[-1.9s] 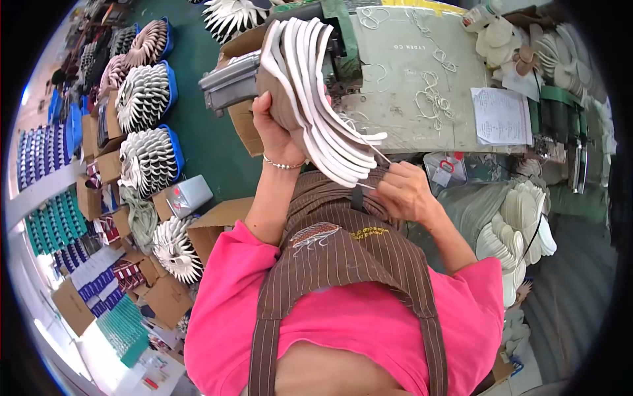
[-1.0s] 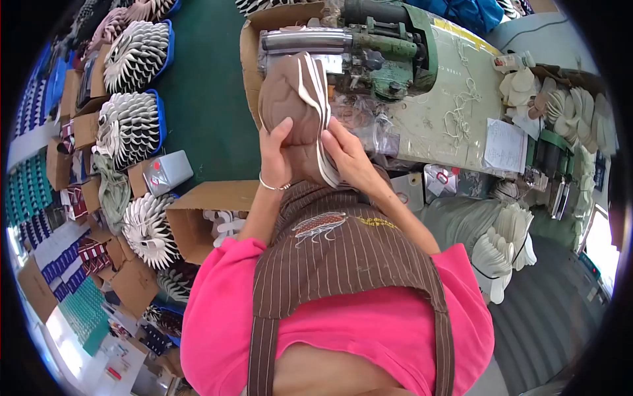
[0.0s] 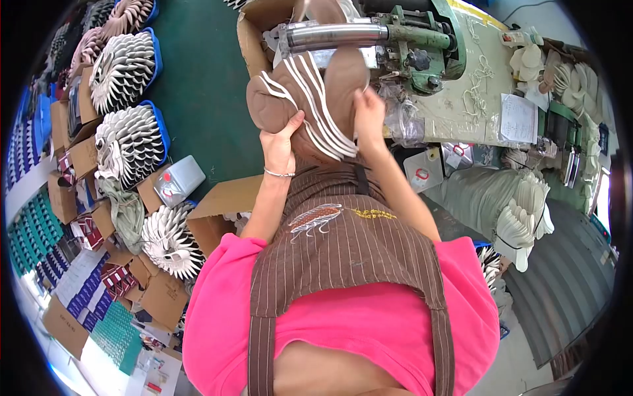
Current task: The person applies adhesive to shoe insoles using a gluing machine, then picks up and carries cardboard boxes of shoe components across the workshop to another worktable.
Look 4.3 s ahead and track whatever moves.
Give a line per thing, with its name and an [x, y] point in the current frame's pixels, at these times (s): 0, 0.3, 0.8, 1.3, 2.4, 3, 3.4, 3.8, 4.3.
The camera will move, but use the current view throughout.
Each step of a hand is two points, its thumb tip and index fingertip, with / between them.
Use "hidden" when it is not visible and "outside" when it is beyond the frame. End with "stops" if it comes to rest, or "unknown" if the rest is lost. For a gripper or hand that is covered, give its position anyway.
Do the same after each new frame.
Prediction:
stack of brown and white insoles: [302, 107] [297, 100] [295, 105] [262, 107] [219, 130] [270, 106] [282, 117] [282, 124] [281, 125]
left hand: [301, 114]/[287, 101] [304, 113]/[288, 99] [302, 113]/[282, 98] [259, 114]/[242, 101] [220, 140]/[209, 136] [271, 117]/[256, 100] [285, 123]/[274, 109] [280, 121]/[285, 113] [288, 126]/[289, 116]
right hand: [353, 92]/[348, 100] [331, 99]/[323, 108] [335, 105]/[324, 104] [324, 8]/outside [258, 8]/outside [345, 92]/[340, 85] [346, 101]/[338, 103] [332, 111]/[327, 106] [329, 107]/[321, 104]

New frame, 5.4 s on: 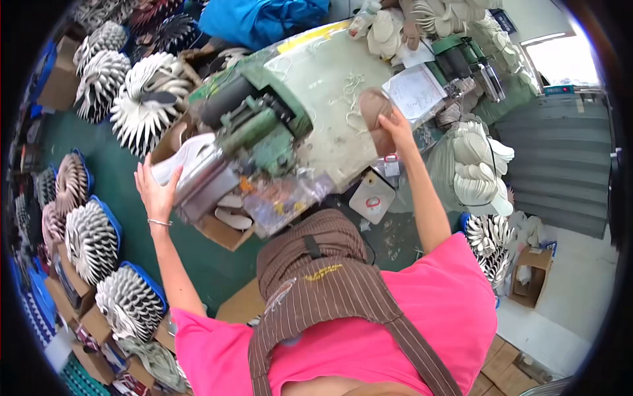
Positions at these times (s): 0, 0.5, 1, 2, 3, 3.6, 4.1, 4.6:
single brown and white insole: [377, 119] [370, 89] [365, 68] [365, 68] hidden hidden hidden hidden
printed cardboard box of insoles: [203, 188] [203, 188] [203, 188] [203, 188] [203, 188] [203, 188] [214, 254] [226, 240]
left hand: [179, 169]/[148, 154] [209, 138]/[205, 132] [197, 140]/[195, 136] [184, 176]/[208, 164] [193, 211]/[193, 212] [239, 283]/[237, 282] [328, 314]/[333, 311] [297, 327]/[287, 334]
right hand: [379, 117]/[380, 105] [382, 80]/[380, 78] [341, 161]/[338, 161] [312, 167]/[309, 166] [252, 164]/[246, 163] [250, 222]/[246, 215] [256, 234]/[247, 231] [259, 234]/[257, 225]

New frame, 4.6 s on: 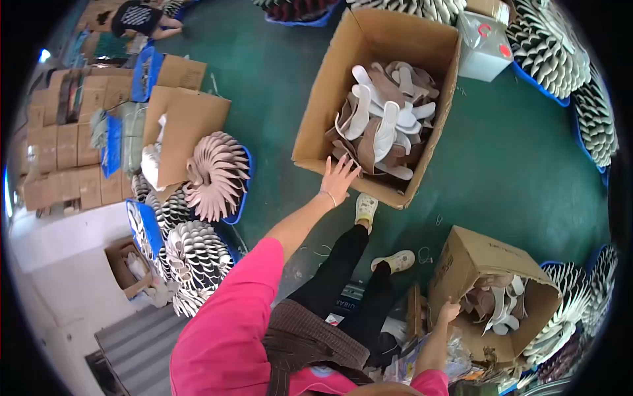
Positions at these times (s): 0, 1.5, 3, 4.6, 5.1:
printed cardboard box of insoles: [492, 297] [386, 129] outside [134, 9] [129, 20]
large plain cardboard box of insoles: [381, 111] [188, 53] [154, 0] [126, 28] [124, 35]
left hand: [348, 189]/[358, 167] [70, 99]/[71, 101] [114, 6]/[111, 8] [109, 29]/[110, 29] unknown
right hand: [450, 297]/[454, 304] [236, 82]/[258, 87] unknown

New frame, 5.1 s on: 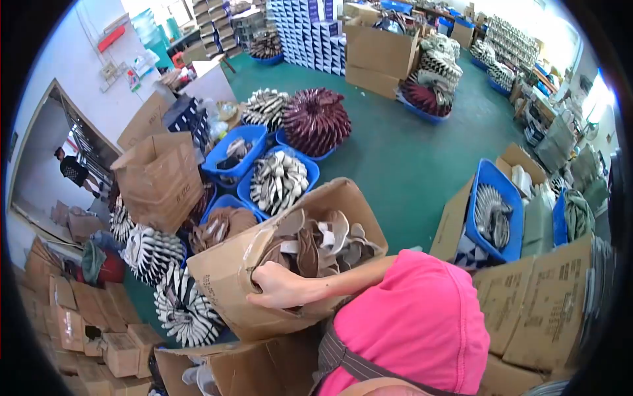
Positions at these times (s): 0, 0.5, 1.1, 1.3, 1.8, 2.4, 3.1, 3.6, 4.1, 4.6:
printed cardboard box of insoles: [285, 289] outside outside outside outside outside hidden hidden hidden hidden

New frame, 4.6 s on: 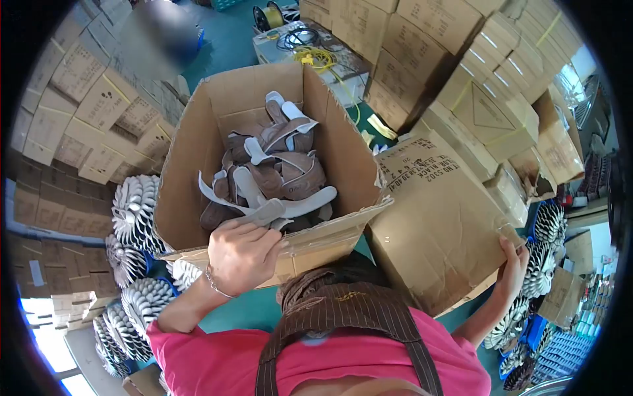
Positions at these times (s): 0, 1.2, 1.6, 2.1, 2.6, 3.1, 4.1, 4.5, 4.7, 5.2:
printed cardboard box of insoles: [440, 223] outside outside outside outside outside outside outside outside outside
large plain cardboard box of insoles: [269, 176] [209, 1] outside outside outside outside outside outside outside outside
left hand: [277, 243]/[272, 242] [188, 12]/[186, 12] [183, 2]/[179, 1] outside outside outside unknown
right hand: [505, 237]/[507, 233] outside outside outside outside outside unknown

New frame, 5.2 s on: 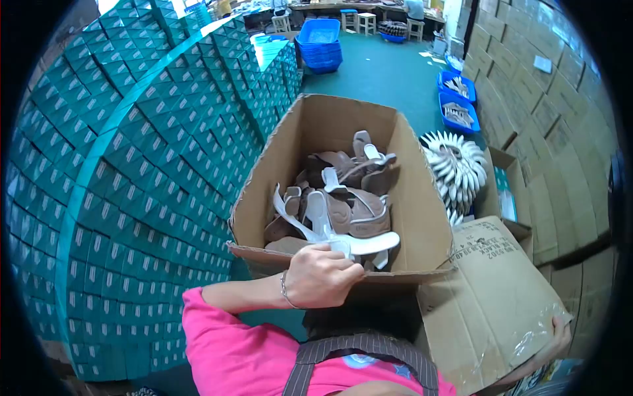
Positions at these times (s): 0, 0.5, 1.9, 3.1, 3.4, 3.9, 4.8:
printed cardboard box of insoles: [490, 302] [445, 138] [396, 16] [394, 5] [391, 2] outside outside
large plain cardboard box of insoles: [341, 198] [334, 64] [361, 6] outside outside outside [335, 12]
left hand: [354, 276]/[348, 274] [343, 101]/[340, 98] [356, 10]/[359, 9] outside outside outside [333, 9]/[332, 10]
right hand: [560, 308]/[553, 311] [497, 113]/[496, 120] [405, 3]/[408, 6] outside outside outside outside

